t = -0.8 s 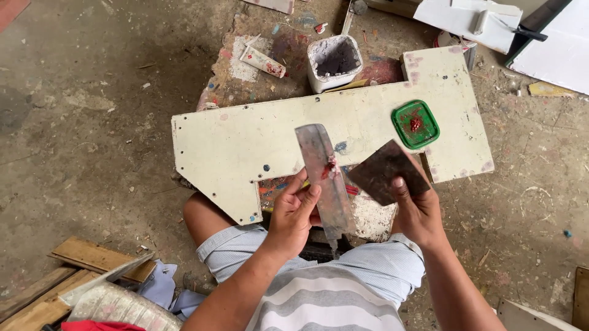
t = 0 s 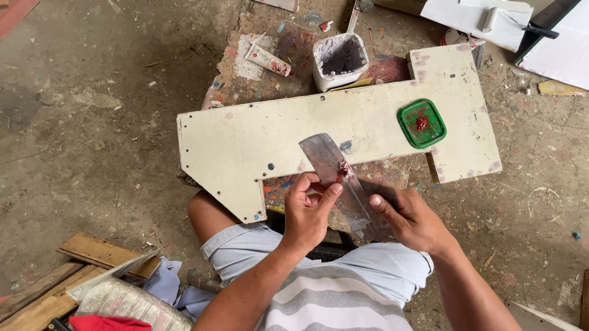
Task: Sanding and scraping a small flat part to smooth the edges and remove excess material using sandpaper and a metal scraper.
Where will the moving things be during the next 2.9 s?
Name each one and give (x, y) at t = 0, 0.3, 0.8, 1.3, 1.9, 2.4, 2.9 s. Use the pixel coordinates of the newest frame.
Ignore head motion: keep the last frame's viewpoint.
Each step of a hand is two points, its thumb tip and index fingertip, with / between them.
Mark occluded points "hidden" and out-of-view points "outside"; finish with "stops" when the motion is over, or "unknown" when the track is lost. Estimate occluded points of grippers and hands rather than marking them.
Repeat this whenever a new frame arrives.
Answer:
long light gray metal scraper: (336, 182) (329, 182) (359, 202) (332, 172) (350, 211) (338, 183) (327, 169)
dark rectangular metal scraper: (382, 202) (381, 207) (383, 201) (384, 196) (391, 181) (381, 179) (360, 180)
left hand: (337, 187)/(332, 185) (328, 185)/(323, 184) (356, 198)/(351, 197) (336, 183)/(334, 175) (347, 214)/(350, 207) (338, 185)/(336, 185) (323, 171)/(329, 172)
right hand: (369, 197)/(367, 221) (382, 190)/(370, 213) (380, 182)/(374, 183) (383, 183)/(388, 173) (396, 165)/(399, 161) (391, 182)/(376, 169) (372, 190)/(362, 164)

